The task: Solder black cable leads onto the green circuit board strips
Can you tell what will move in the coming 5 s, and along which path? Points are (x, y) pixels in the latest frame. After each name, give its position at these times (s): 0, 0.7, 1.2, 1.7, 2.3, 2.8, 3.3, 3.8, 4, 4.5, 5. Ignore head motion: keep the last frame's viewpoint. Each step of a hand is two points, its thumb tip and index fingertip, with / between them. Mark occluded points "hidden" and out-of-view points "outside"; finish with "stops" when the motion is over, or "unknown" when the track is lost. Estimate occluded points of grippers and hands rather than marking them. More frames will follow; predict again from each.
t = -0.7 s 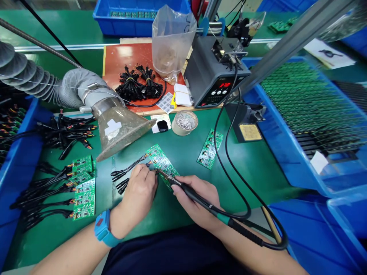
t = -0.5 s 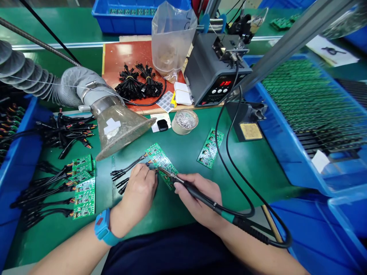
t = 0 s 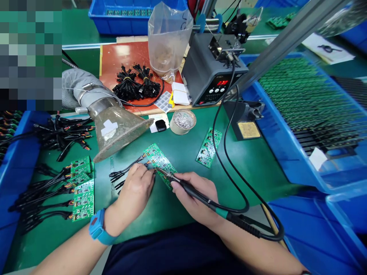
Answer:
black and green soldering iron: (201, 198) (198, 195) (198, 196) (195, 197) (200, 196) (198, 196) (198, 201) (210, 163) (201, 134) (216, 138) (240, 135)
thin silver solder wire: (72, 88) (72, 88) (72, 88) (72, 88) (72, 88) (72, 88) (72, 88) hidden hidden hidden (52, 78)
left hand: (154, 174)/(157, 175) (152, 174)/(156, 171) (152, 173)/(156, 171) (152, 173)/(155, 175) (152, 173)/(154, 175) (152, 174)/(153, 176) (151, 174)/(153, 177) (152, 173)/(153, 173) (151, 173)/(153, 172) (146, 146)/(159, 135) (143, 119)/(145, 119)
right hand: (174, 182)/(173, 178) (173, 181)/(172, 178) (172, 182)/(170, 178) (172, 183)/(170, 180) (177, 183)/(177, 178) (171, 182)/(171, 179) (173, 184)/(173, 179) (186, 151)/(186, 145) (181, 125)/(181, 122) (201, 123)/(198, 121) (220, 115)/(217, 113)

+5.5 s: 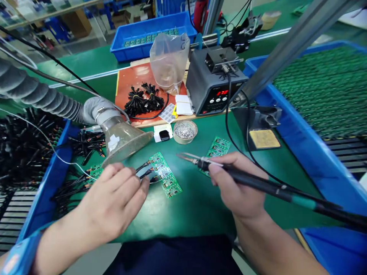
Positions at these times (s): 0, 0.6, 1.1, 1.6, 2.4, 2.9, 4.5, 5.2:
black and green soldering iron: (252, 181) (195, 184) (193, 184) (214, 175) (202, 173) (195, 174) (196, 171) (206, 168)
thin silver solder wire: (54, 149) (65, 150) (64, 152) (74, 136) (90, 113) stops
left hand: (138, 191)/(149, 189) (144, 179)/(145, 182) (146, 178)/(147, 180) unknown
right hand: (211, 163)/(210, 164) (173, 178)/(171, 181) (172, 179)/(169, 181) (188, 167)/(188, 171) (177, 172)/(177, 175) (172, 173)/(173, 176) (174, 170)/(174, 174) (183, 163)/(183, 167)

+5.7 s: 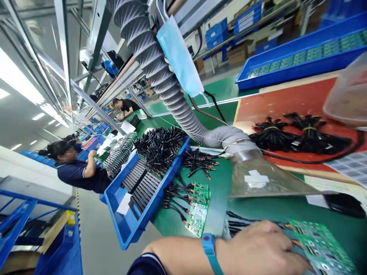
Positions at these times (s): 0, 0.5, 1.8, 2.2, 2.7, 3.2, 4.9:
left hand: outside/(287, 269) (307, 262)/(308, 272) (316, 265)/(334, 273) (313, 266)/(334, 269) (313, 268)/(332, 273) (312, 267)/(323, 270) (207, 193)/(210, 191)

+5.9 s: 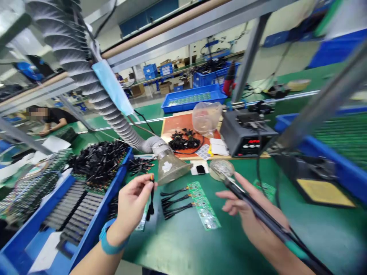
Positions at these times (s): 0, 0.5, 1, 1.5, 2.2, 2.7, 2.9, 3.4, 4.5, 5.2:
black and green soldering iron: (261, 214) (225, 205) (218, 206) (214, 209) (215, 205) (215, 206) (216, 207) (221, 214) (248, 263) (244, 264)
black cable lead with orange tip: (151, 200) (201, 228) (191, 227) (188, 225) (191, 214) (189, 216) (189, 215) (192, 215) (181, 212) (180, 211)
left hand: (153, 181)/(152, 176) (208, 206)/(200, 204) (204, 206)/(198, 207) (199, 210)/(196, 211) (200, 199)/(199, 202) (199, 198)/(195, 201) (200, 198)/(196, 202) (201, 202)/(197, 202) (198, 215)/(199, 218) (198, 216)/(198, 219)
right hand: (232, 194)/(230, 174) (209, 197)/(203, 188) (204, 201)/(199, 192) (202, 202)/(195, 193) (199, 198)/(199, 192) (201, 201)/(198, 192) (202, 200)/(199, 193) (203, 202)/(202, 194) (223, 237)/(219, 231) (219, 239)/(217, 231)

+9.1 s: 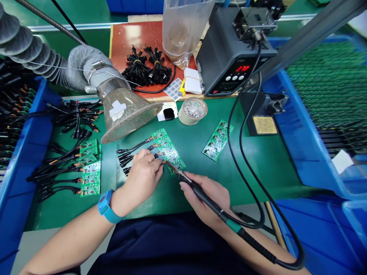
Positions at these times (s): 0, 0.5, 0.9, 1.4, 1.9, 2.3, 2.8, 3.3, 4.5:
black and green soldering iron: (206, 200) (210, 202) (206, 198) (205, 197) (205, 197) (211, 197) (209, 194) (206, 193) (212, 197)

